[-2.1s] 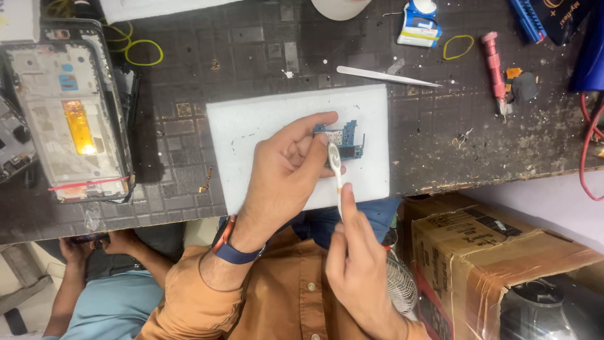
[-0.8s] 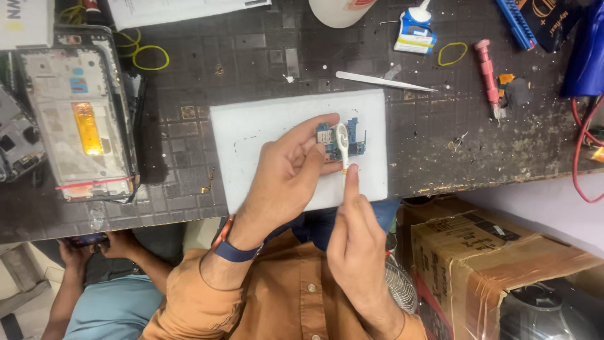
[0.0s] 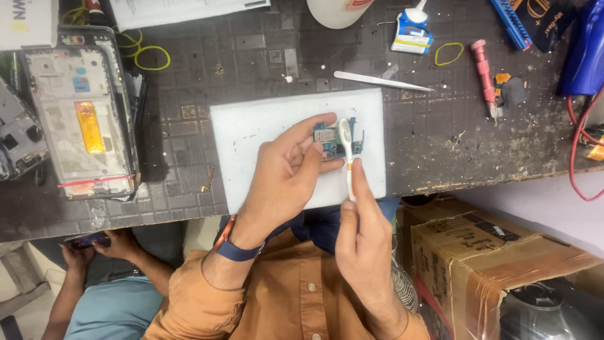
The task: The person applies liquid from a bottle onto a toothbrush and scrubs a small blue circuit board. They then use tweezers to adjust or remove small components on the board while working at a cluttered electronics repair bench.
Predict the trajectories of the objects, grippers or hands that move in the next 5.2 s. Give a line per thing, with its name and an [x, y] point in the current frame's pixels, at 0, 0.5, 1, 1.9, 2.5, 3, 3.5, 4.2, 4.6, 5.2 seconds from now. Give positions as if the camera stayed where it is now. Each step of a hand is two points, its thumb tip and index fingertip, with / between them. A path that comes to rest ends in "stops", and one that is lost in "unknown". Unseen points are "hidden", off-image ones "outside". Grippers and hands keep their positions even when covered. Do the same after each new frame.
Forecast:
small blue circuit board: [335, 140] [331, 137] [328, 135] [333, 140] [272, 159] [275, 170] [281, 164] [281, 161] [276, 166] [277, 172]
orange and white toothbrush: [349, 166] [365, 170] [386, 193] [484, 92] [491, 90] [482, 97] [301, 200] [287, 201] [283, 207] [281, 208]
left hand: [320, 146]/[335, 117] [319, 142]/[325, 108] [312, 138]/[321, 106] [316, 144]/[327, 111] [201, 111]/[312, 104] [190, 113]/[331, 120] [216, 105]/[336, 132] [222, 114]/[299, 161] [221, 110]/[292, 157] [221, 115]/[278, 159]
right hand: [349, 205]/[357, 163] [362, 204]/[379, 164] [380, 224]/[399, 187] [462, 127]/[478, 103] [463, 132]/[471, 111] [458, 133]/[470, 112] [318, 230]/[312, 202] [297, 241]/[296, 197] [291, 236]/[293, 193] [290, 240]/[294, 192]

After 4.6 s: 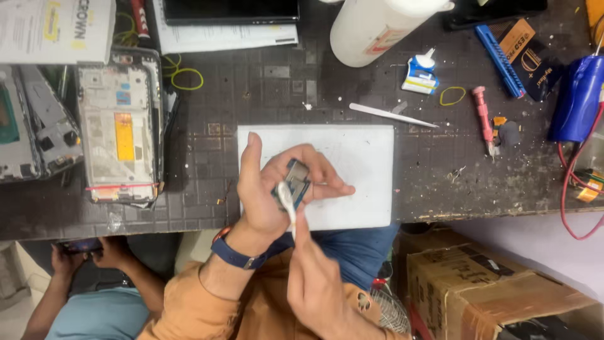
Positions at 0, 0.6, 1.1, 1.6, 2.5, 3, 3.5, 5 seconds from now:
orange and white toothbrush: [293, 222] [291, 223] [294, 211] [311, 224] [299, 228] [302, 221] [328, 229] [460, 133]
left hand: [249, 129]/[308, 176] [247, 134]/[295, 176] [255, 134]/[293, 176] [254, 129]/[312, 170] [261, 125]/[317, 177] [260, 127]/[335, 176] [259, 127]/[341, 173] [287, 141]/[307, 183]
right hand: [299, 251]/[303, 210] [297, 254]/[304, 208] [297, 254]/[305, 210] [316, 261]/[327, 220] [309, 263]/[312, 219] [310, 268]/[313, 220] [328, 263]/[338, 220] [444, 157]/[466, 128]

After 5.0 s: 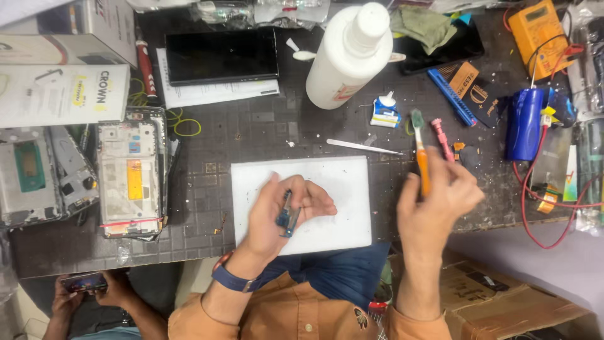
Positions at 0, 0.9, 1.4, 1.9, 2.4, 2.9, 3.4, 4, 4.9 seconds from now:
small blue circuit board: [287, 214] [288, 217] [287, 208] [288, 210] [288, 209] [288, 209] [287, 208] [288, 208] [301, 214]
metal tweezers: [364, 147] [372, 235] [336, 241] [341, 233] [336, 247] [330, 254] [327, 258] [333, 256] [327, 200]
left hand: [274, 173]/[294, 208] [274, 168]/[284, 202] [268, 162]/[290, 201] [269, 165]/[291, 203] [268, 166]/[290, 203] [266, 166]/[287, 204] [266, 165]/[287, 203] [264, 163]/[287, 202] [228, 167]/[327, 177]
right hand: [413, 179]/[426, 153] [332, 229]/[342, 220] [303, 230]/[310, 222] [306, 226]/[312, 219] [301, 228]/[311, 221] [296, 229]/[305, 224] [295, 229]/[302, 225] [296, 229]/[303, 225] [322, 209]/[324, 206]

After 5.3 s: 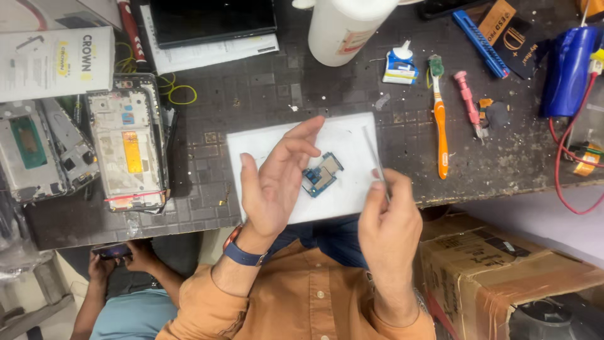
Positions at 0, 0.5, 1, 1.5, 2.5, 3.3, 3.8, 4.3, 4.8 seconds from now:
small blue circuit board: [321, 175] [318, 176] [312, 175] stops
orange and white toothbrush: [440, 115] [440, 115] [474, 120] [335, 202] [343, 197] [320, 206] [323, 213] [322, 203] [331, 203]
metal tweezers: [377, 166] [385, 116] stops
left hand: [238, 156]/[316, 161] [327, 198]/[311, 170] [305, 196]/[293, 167] stops
right hand: [375, 183]/[380, 174] [427, 171]/[452, 149] [445, 185]/[453, 176] [355, 239]/[343, 238] [347, 238]/[339, 248] [339, 241]/[333, 255] [339, 249]/[332, 257] [336, 239]/[331, 254] [343, 247]/[337, 263]

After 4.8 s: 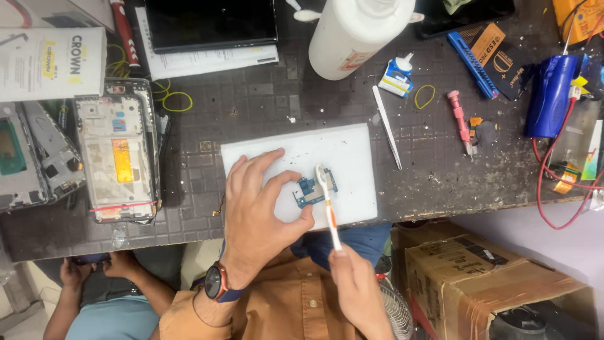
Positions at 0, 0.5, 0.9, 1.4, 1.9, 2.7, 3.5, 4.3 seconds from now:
orange and white toothbrush: [330, 212] [323, 212] [324, 215] [322, 212] [321, 216] [334, 236] [331, 234] [336, 223]
right hand: [342, 256]/[335, 271] [336, 253]/[331, 262] [338, 256]/[340, 268] [337, 253]/[337, 265] [336, 254]/[340, 270] [343, 269]/[340, 269] [341, 267]/[341, 269] [346, 259]/[345, 247]

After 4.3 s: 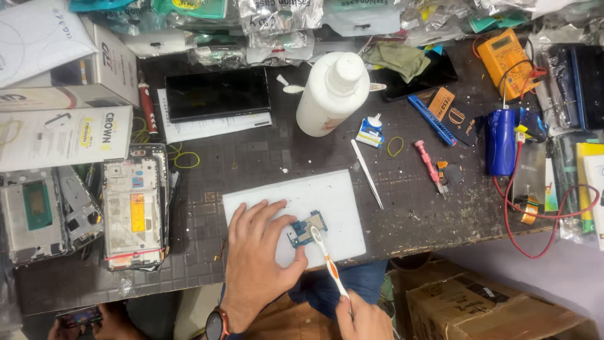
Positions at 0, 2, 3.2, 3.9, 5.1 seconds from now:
small blue circuit board: [307, 229] [305, 241] [301, 230] stops
orange and white toothbrush: [331, 265] [324, 268] [332, 269] [358, 259] [386, 143]
metal tweezers: [367, 174] [367, 174] [367, 174] [367, 174] [371, 199]
right hand: [344, 301]/[342, 290] [338, 274]/[342, 268] [338, 305]/[338, 314] [366, 289]/[364, 299] [369, 217]/[365, 204]

